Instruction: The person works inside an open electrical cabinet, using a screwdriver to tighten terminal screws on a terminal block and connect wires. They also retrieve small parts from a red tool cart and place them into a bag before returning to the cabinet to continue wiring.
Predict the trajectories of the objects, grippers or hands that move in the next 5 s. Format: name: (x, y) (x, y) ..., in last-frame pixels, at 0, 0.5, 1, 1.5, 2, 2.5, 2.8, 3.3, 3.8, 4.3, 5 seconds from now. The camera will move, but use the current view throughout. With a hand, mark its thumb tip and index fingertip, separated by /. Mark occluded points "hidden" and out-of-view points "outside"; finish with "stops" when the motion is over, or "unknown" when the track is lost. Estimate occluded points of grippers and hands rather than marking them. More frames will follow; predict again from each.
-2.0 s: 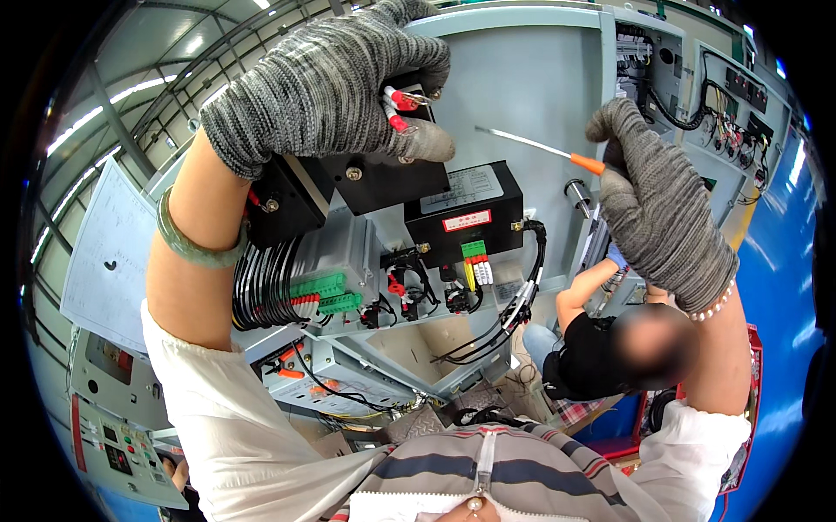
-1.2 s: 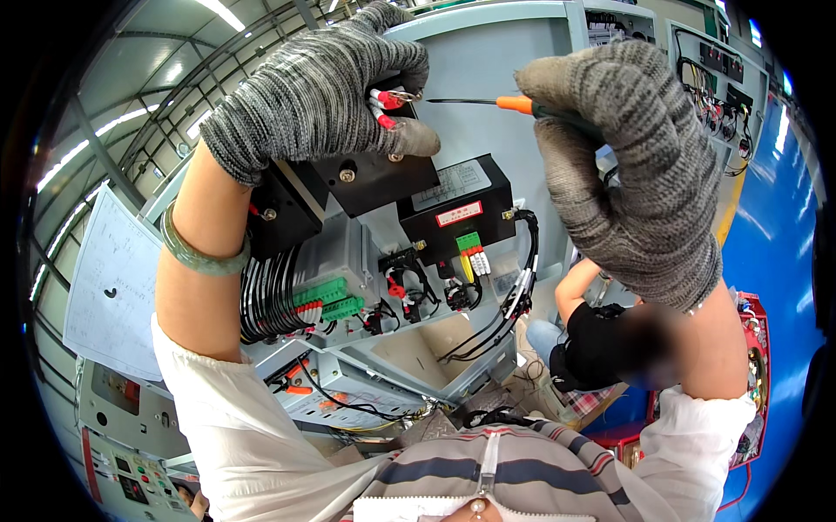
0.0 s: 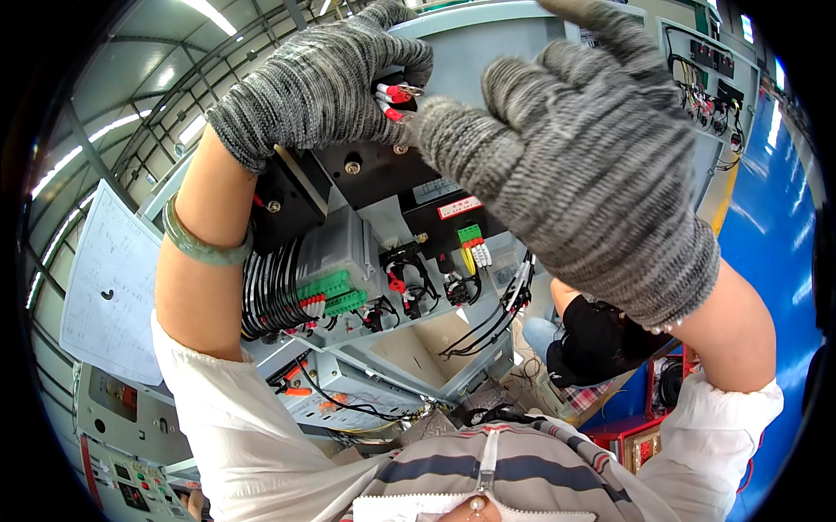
screwdriver with orange and dark green handle: (497, 111) (498, 122) (490, 120) (487, 120) (490, 120) (466, 125) (464, 125) (462, 126) (459, 127) hidden hidden
left hand: (420, 118)/(419, 77) (389, 126)/(412, 73) (423, 140)/(386, 84) (412, 137)/(416, 83) (424, 141)/(391, 82) (407, 130)/(403, 77) (410, 128)/(398, 78) (411, 124)/(401, 80) (406, 121)/(400, 75) (404, 134)/(397, 78) (408, 138)/(408, 80)
right hand: (496, 151)/(457, 116) (532, 158)/(513, 129) (518, 155)/(499, 140) (526, 156)/(496, 144) (522, 172)/(502, 156) (467, 172)/(443, 137) (460, 162)/(441, 123) (460, 173)/(442, 127) (461, 162)/(442, 150) (472, 170)/(436, 121) (448, 182)/(419, 124)

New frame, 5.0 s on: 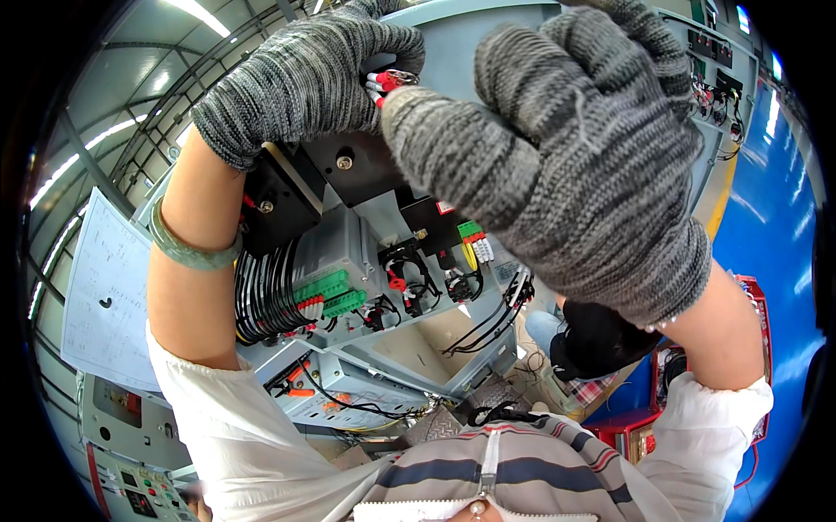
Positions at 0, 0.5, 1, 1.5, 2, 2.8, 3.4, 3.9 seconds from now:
screwdriver with orange and dark green handle: hidden hidden hidden (491, 113) (496, 125) (475, 119) (476, 123) (451, 100)
left hand: (406, 129)/(405, 69) (405, 121)/(395, 67) (408, 120)/(398, 64) (415, 122)/(385, 70) (388, 122)/(401, 61) (414, 130)/(415, 71) (394, 118)/(404, 67) (407, 119)/(397, 69)
right hand: (450, 174)/(417, 112) (458, 172)/(425, 106) (456, 167)/(426, 108) (522, 154)/(514, 113) (535, 176)/(512, 149) (508, 177)/(480, 149) (492, 197)/(477, 171) (464, 169)/(465, 109)

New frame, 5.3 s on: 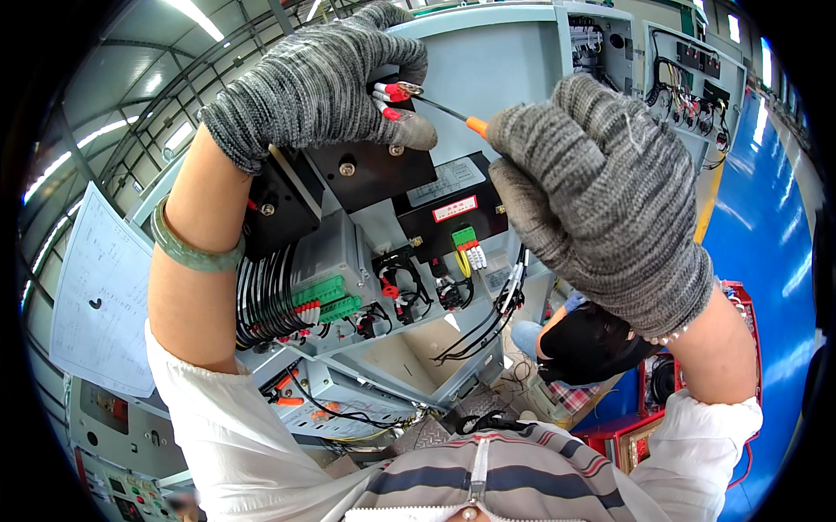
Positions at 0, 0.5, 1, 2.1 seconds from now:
screwdriver with orange and dark green handle: (481, 128) (487, 121) (480, 127) (438, 124)
left hand: (420, 141)/(386, 85) (428, 149)/(382, 92) (386, 120)/(406, 54) (404, 125)/(407, 84)
right hand: (511, 165)/(503, 129) (517, 163)/(506, 126) (497, 163)/(485, 124) (424, 178)/(419, 139)

